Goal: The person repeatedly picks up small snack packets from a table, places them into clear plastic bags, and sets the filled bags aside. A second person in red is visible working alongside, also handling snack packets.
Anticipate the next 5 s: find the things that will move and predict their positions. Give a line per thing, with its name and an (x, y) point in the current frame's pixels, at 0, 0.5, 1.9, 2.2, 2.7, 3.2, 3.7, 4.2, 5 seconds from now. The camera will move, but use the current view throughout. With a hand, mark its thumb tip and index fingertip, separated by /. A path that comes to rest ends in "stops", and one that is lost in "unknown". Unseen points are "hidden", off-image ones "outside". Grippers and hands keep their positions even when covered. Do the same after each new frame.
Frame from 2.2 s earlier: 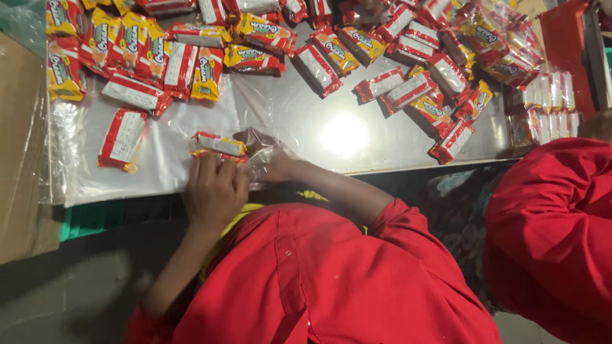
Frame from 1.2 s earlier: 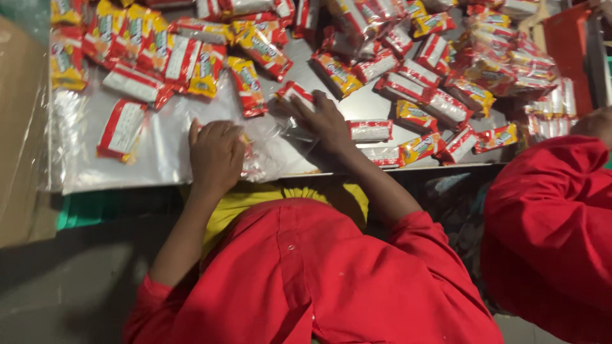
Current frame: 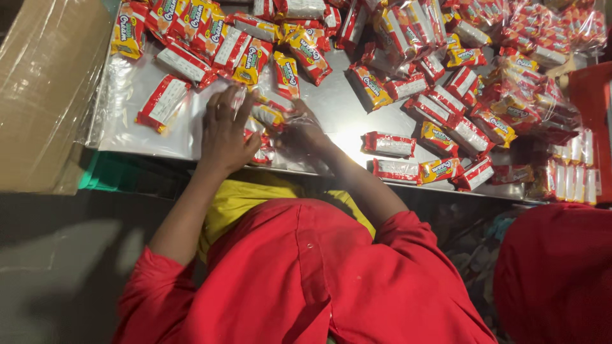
clear plastic bag: (263, 129) (278, 131) (251, 114) (244, 119) (231, 112) (244, 120) (276, 126) (258, 133) (247, 134)
bunch of red and yellow snack packets: (247, 143) (221, 140) (211, 125) (213, 126) (205, 124) (209, 132) (202, 133) (190, 142) (192, 147)
bunch of red and yellow snack packets: (270, 110) (245, 102) (241, 96) (240, 97) (223, 91) (230, 96) (235, 100) (220, 108) (215, 114)
bunch of red and white snack packets: (389, 145) (394, 159) (307, 136) (291, 121) (279, 119) (262, 126) (301, 144) (266, 154) (272, 161)
bunch of yellow and red snack packets: (441, 170) (441, 170) (441, 170) (441, 170) (441, 170) (441, 170) (441, 170) (469, 148) (394, 141)
left hand: (262, 134)/(256, 93) (278, 150)/(280, 112) (272, 150)/(281, 98) (282, 158)/(300, 137) (268, 154)/(260, 109) (284, 159)/(284, 114) (286, 151)/(281, 116) (274, 137)/(269, 131) (273, 129)/(267, 127)
right hand: (289, 122)/(284, 98) (359, 161)/(358, 129) (304, 166)/(306, 138) (290, 137)/(291, 112) (274, 134)/(281, 104) (266, 144)/(275, 117) (419, 185)/(426, 165) (444, 167)/(450, 154) (385, 165)/(386, 137)

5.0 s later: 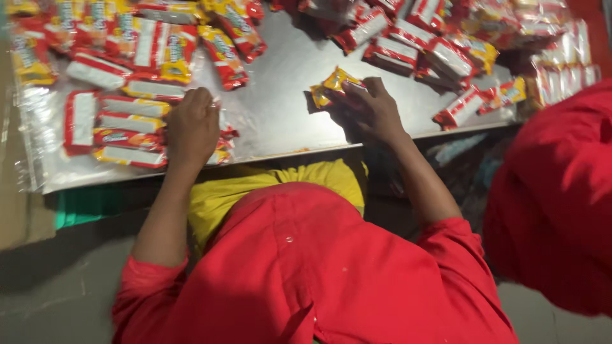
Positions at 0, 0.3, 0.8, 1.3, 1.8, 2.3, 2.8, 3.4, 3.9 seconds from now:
clear plastic bag: (163, 124) (158, 132) (161, 130) (159, 114) (164, 124) (187, 122) outside (504, 7) (504, 7)
bunch of red and yellow snack packets: (129, 148) (128, 149) (126, 146) (135, 137) (147, 152) (143, 142) hidden hidden hidden
bunch of red and white snack packets: (208, 145) (213, 147) (209, 145) (190, 131) (198, 141) (220, 145) hidden hidden hidden
bunch of yellow and red snack packets: (337, 90) (293, 82) (215, 112) (186, 93) (176, 109) (209, 94) hidden hidden hidden
left hand: (217, 105)/(208, 104) (220, 98)/(207, 104) (204, 81)/(201, 99) (250, 78)/(249, 75) (264, 111)/(258, 103) (232, 122)/(181, 70) (214, 126)/(205, 118) (217, 112)/(200, 110) (201, 118)/(195, 122)
right hand: (352, 113)/(345, 82) (312, 112)/(302, 78) (261, 120)/(251, 97) (246, 92)/(238, 77) (226, 97)/(216, 66) (215, 88)/(222, 85) (486, 24)/(503, 23) (251, 122)/(250, 119) (210, 114)/(206, 119)

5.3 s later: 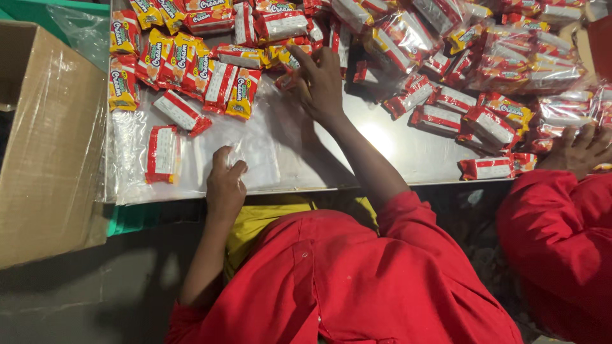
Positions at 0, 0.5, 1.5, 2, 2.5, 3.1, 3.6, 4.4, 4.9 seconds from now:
clear plastic bag: (225, 158) (221, 154) (222, 151) (224, 150) (221, 153) (206, 154) (235, 150) (251, 147) (265, 143)
bunch of red and yellow snack packets: (292, 73) (290, 104) (290, 82) (288, 41) (338, 97) (249, 144) (235, 150) (230, 146) (246, 132)
bunch of red and white snack packets: (438, 119) (438, 119) (438, 119) (438, 119) (438, 119) (438, 119) (438, 119) (438, 119) (456, 102)
left hand: (237, 175)/(245, 165) (235, 169)/(242, 160) (236, 168)/(241, 159) (233, 167)/(240, 155) (257, 142)/(267, 124) (215, 163)/(222, 159) (280, 152)/(287, 119) (287, 172)/(292, 138) (262, 147)/(273, 122)
right hand: (296, 85)/(291, 59) (293, 113)/(292, 84) (302, 115)/(294, 78) (299, 68)/(286, 36) (334, 123)/(345, 84) (269, 162)/(251, 137) (259, 150)/(245, 124) (241, 165)/(246, 128) (413, 114)/(427, 82)

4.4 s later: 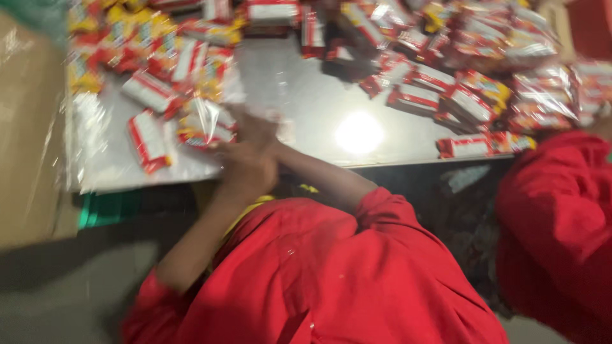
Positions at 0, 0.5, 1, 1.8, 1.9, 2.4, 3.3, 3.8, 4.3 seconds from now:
clear plastic bag: (229, 126) (246, 122) (248, 126) (220, 90) (220, 92) (236, 89) (243, 102) stops
bunch of red and yellow snack packets: (206, 124) (210, 110) (208, 111) (197, 109) (199, 109) (209, 102) (211, 99) (208, 98) (210, 103)
bunch of red and white snack packets: (414, 99) (445, 77) (439, 70) (213, 71) (214, 66) (228, 63) (245, 68) (244, 65) (242, 70)
bunch of red and white snack packets: hidden hidden hidden (451, 135) (451, 135) (451, 135) (436, 118) (429, 109) (372, 135)
left hand: (269, 152)/(273, 116) (241, 127)/(253, 99) (244, 128)/(254, 101) (265, 120)/(274, 74) (271, 114)/(277, 70) (260, 134)/(270, 88) (258, 143)/(261, 109) (259, 143)/(261, 107) (271, 137)/(264, 109)
right hand: (221, 147)/(224, 107) (399, 90)/(414, 56) (410, 87)/(428, 53) (237, 102)/(224, 71) (231, 102)/(226, 64) (258, 96)/(264, 58) (373, 132)/(399, 104) (365, 113)/(404, 84) (350, 151)/(362, 127)

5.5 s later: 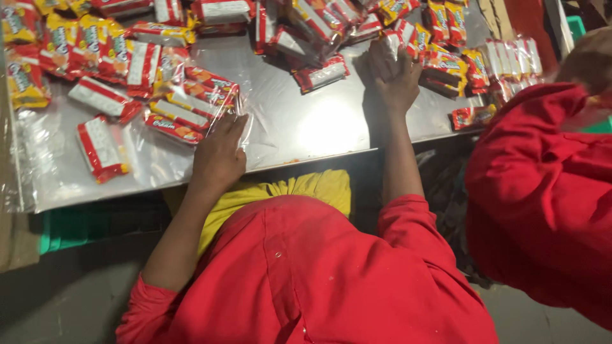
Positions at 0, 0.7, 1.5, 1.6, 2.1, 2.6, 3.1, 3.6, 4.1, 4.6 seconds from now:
clear plastic bag: (199, 113) (174, 122) (176, 121) (181, 117) (188, 113) (179, 107) (177, 116) (177, 127) (185, 136) (185, 132)
bunch of red and yellow snack packets: (179, 119) (153, 119) (152, 115) (156, 113) (157, 115) (154, 115) (151, 118) (154, 122) (151, 131) (152, 129)
bunch of red and white snack packets: (210, 88) (189, 92) (190, 90) (196, 88) (196, 94) (192, 90) (190, 93) (191, 97) (184, 97) (186, 102)
bunch of red and white snack packets: hidden (198, 138) (192, 154) (207, 152) (208, 153) (197, 143) (190, 150) (195, 164) (214, 174) (190, 177)
bunch of red and white snack packets: (321, 74) (321, 74) (321, 74) (321, 74) (297, 90) (249, 98) (268, 96) (293, 118) (251, 121) (241, 134)
left hand: (238, 151)/(243, 116) (240, 164)/(241, 114) (247, 164)/(234, 118) (250, 165)/(234, 118) (248, 150)/(238, 135) (240, 147)/(242, 137) (238, 147)/(249, 127) (237, 151)/(238, 106) (226, 144)/(240, 105) (253, 137)/(255, 123)
right hand: (366, 66)/(394, 50) (241, 144)/(238, 120) (248, 159)/(240, 136) (280, 122)/(272, 98) (307, 115)/(299, 80) (257, 111)/(253, 83) (257, 114)/(260, 80) (303, 141)/(300, 106) (251, 141)/(249, 113) (262, 148)/(257, 125)

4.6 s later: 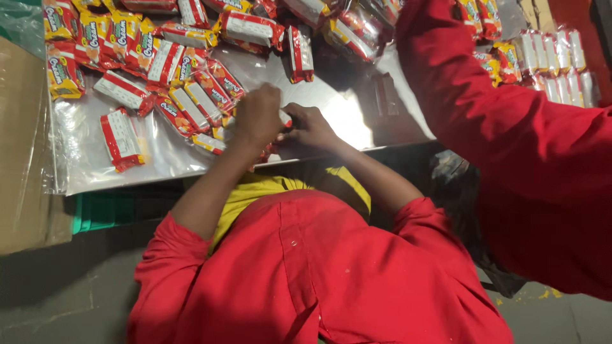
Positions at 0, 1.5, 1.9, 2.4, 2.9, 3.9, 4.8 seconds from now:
clear plastic bag: (220, 110) hidden (460, 5) (460, 5) (460, 5) hidden hidden
clear plastic bag: hidden (189, 126) (186, 136) (193, 134) (186, 123) (197, 107) (177, 38)
bunch of red and yellow snack packets: hidden hidden (370, 37) (370, 37) (370, 37) (359, 14) (393, 61)
left hand: (281, 120)/(283, 107) (243, 128)/(238, 120) (261, 112)/(248, 101) (235, 108)/(236, 109) (215, 89)/(216, 88) (188, 84)/(213, 79) (244, 97)/(250, 77)
right hand: (287, 135)/(283, 112) (392, 49)/(397, 32) (324, 62)/(324, 49) (250, 115)/(241, 111) (249, 125)/(236, 107) (351, 32)/outside (369, 77)/(404, 46)

